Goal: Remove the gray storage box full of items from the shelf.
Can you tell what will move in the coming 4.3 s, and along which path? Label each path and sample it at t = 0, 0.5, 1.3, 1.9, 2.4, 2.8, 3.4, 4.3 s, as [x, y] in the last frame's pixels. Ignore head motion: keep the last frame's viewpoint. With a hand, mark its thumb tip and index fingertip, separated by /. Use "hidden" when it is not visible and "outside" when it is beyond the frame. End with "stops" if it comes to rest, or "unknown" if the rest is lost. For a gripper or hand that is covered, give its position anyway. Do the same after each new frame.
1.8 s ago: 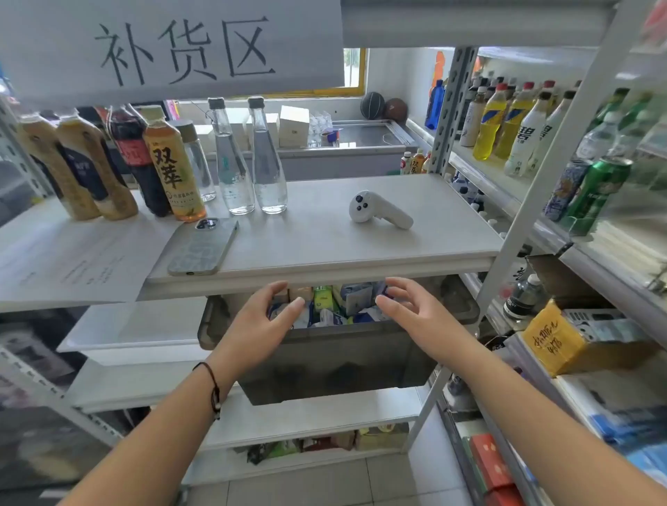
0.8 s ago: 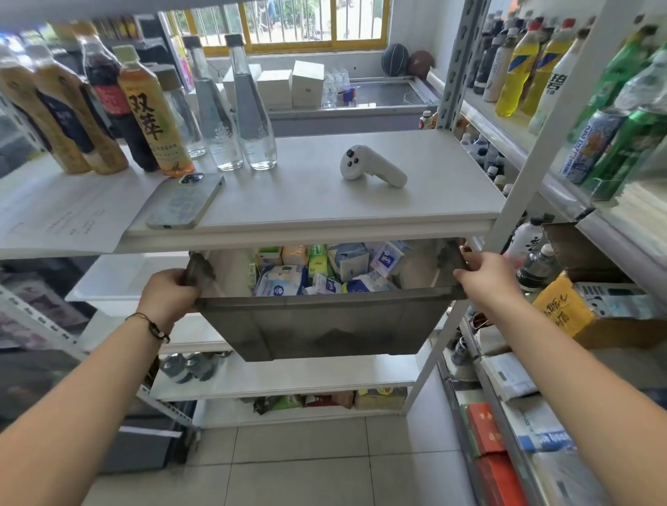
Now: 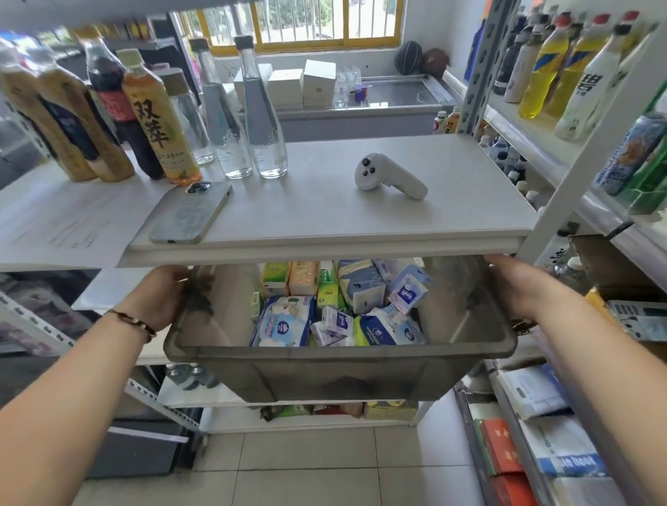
gray plastic storage box: [338, 321] [331, 333] [250, 476] outside outside outside outside outside
orange tissue pack: [303, 278] [294, 287] [180, 458] outside hidden hidden hidden hidden
orange tissue pack: [276, 274] [264, 285] [126, 471] outside hidden hidden hidden hidden
small green pocket tissue pack: [274, 274] [263, 290] [122, 486] outside hidden hidden hidden hidden
blue floral wet wipes pack: [283, 322] [273, 348] outside outside hidden hidden hidden outside
left hand: [189, 274]/[207, 275] [170, 286]/[187, 295] outside outside unknown
right hand: [481, 252]/[466, 265] [481, 260]/[465, 276] [417, 345]/[413, 356] [275, 470]/[294, 463] outside outside outside outside

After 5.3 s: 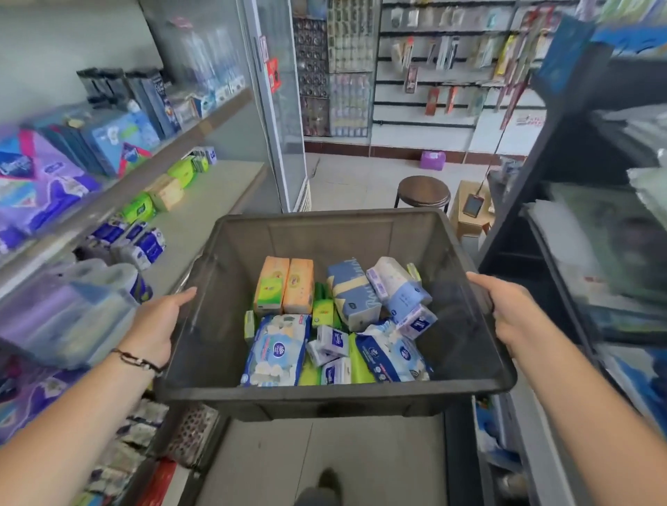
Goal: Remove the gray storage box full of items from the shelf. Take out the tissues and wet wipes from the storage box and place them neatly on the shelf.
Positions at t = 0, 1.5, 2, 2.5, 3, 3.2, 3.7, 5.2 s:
gray plastic storage box: [335, 314] [306, 214] [290, 215] [280, 212] [294, 210] [302, 215] [307, 258] [299, 304]
orange tissue pack: [299, 286] [278, 202] [261, 208] [252, 206] [271, 207] [282, 214] [288, 260] [284, 308]
orange tissue pack: [272, 284] [255, 221] [239, 231] [232, 230] [253, 236] [266, 244] [278, 288] [276, 330]
small green pocket tissue pack: [270, 292] [263, 210] [249, 217] [241, 216] [267, 217] [280, 224] [288, 270] [286, 318]
blue floral wet wipes pack: [277, 351] [285, 245] [276, 246] [268, 243] [295, 238] [308, 243] [314, 287] [305, 327]
left hand: [196, 284]/[197, 293] [220, 230]/[220, 237] [209, 242]/[206, 249] [206, 240]/[202, 244] [247, 244]/[247, 251] [264, 249]/[265, 257] [277, 291]/[283, 302] [282, 340]/[289, 348]
right hand: [462, 271]/[464, 282] [360, 172]/[362, 179] [334, 171]/[335, 176] [321, 171]/[322, 176] [319, 171]/[318, 174] [319, 177]/[321, 181] [319, 222]/[321, 224] [304, 273]/[305, 265]

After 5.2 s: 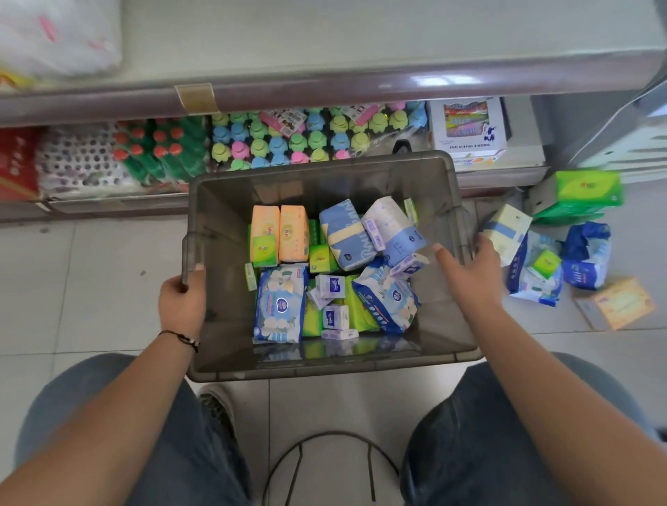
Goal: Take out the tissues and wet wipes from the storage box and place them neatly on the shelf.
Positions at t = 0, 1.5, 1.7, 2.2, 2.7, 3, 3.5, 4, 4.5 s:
orange tissue pack: [294, 233] [290, 230] [292, 226] [295, 233] [306, 180] [358, 58] hidden hidden hidden
small green pocket tissue pack: [264, 250] [264, 247] [264, 240] [259, 242] [240, 188] [211, 120] hidden hidden hidden
left hand: [202, 265]/[201, 287] [274, 233]/[248, 222] [285, 242]/[251, 236] [272, 250]/[252, 241] [267, 192]/[255, 189] [257, 124]/[243, 106] unknown
right hand: [438, 244]/[479, 234] [278, 224]/[296, 211] [279, 230]/[300, 219] [282, 231]/[302, 225] [318, 174]/[323, 162] [363, 83]/[375, 47] unknown

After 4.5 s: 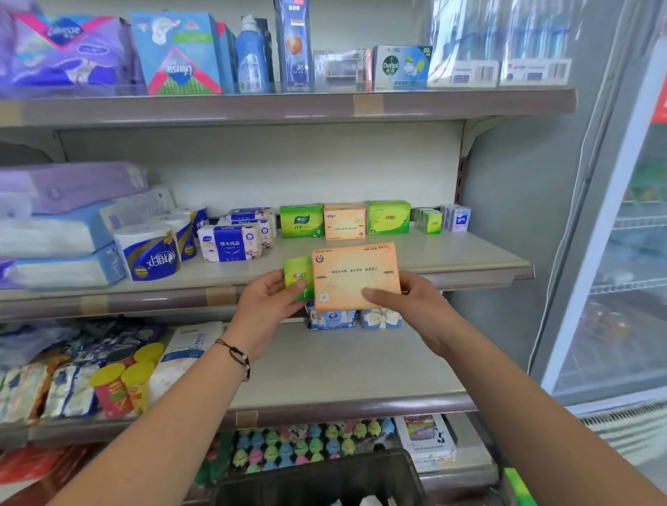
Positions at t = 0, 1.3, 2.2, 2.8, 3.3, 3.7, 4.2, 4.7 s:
orange tissue pack: [356, 276] [344, 227] [339, 229] [342, 229] [345, 229] stops
small green pocket tissue pack: [299, 278] [289, 234] [297, 232] [309, 225] [314, 227] [318, 225] [362, 237] [445, 219]
left hand: [302, 286]/[302, 274] [291, 239]/[288, 230] [298, 236]/[297, 227] [312, 229]/[303, 221] [316, 231]/[314, 223] [320, 230]/[317, 222] [363, 244]/[360, 229] [383, 237]/[381, 226]
right hand: [365, 290]/[369, 277] [354, 229]/[362, 223] [334, 228]/[332, 208] [345, 224]/[358, 221] [353, 223]/[360, 223] [360, 208]/[368, 204] [367, 241]/[365, 234] [447, 223]/[452, 218]

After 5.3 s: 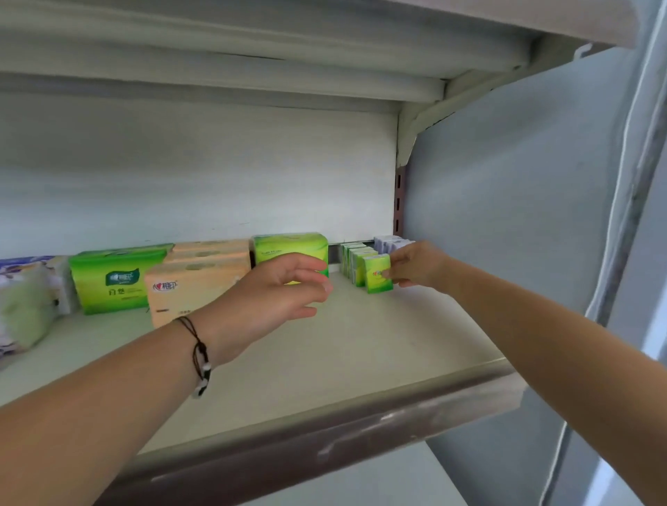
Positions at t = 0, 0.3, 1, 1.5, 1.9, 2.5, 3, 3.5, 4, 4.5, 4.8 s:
left hand: [326, 286]/[330, 269] [341, 291]/[345, 276] [342, 287]/[335, 268] unknown
right hand: [387, 277]/[383, 268] [381, 276]/[377, 270] [382, 254]/[397, 242] unknown

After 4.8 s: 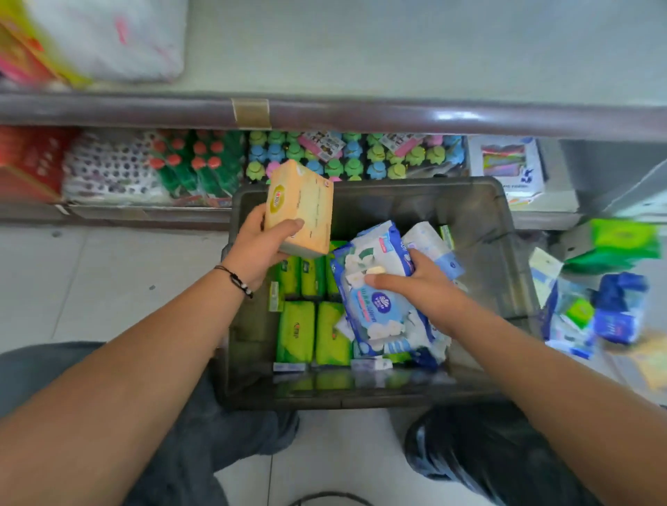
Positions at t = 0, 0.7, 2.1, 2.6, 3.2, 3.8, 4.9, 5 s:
orange tissue pack: [299, 208] outside hidden hidden hidden hidden hidden hidden
left hand: [299, 222]/[287, 207] outside unknown

